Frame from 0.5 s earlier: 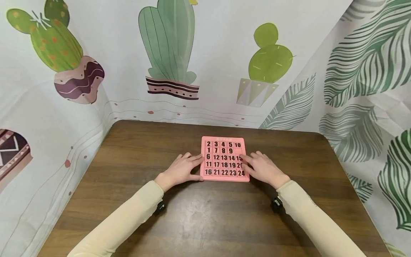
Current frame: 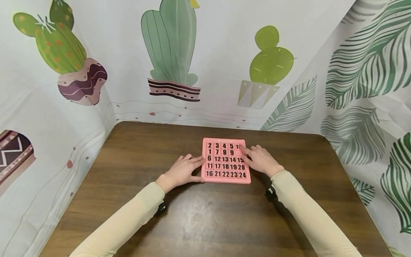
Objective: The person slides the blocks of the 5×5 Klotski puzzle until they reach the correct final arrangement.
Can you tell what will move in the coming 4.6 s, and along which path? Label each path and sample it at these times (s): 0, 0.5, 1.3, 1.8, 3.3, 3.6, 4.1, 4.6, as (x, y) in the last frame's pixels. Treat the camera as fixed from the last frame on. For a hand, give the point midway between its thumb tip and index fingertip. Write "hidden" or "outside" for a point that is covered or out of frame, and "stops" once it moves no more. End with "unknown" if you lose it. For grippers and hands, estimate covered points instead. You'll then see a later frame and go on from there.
right hand: (242, 153) (242, 159) (219, 152) (214, 151) (215, 180) (215, 177) (216, 174) (242, 176)

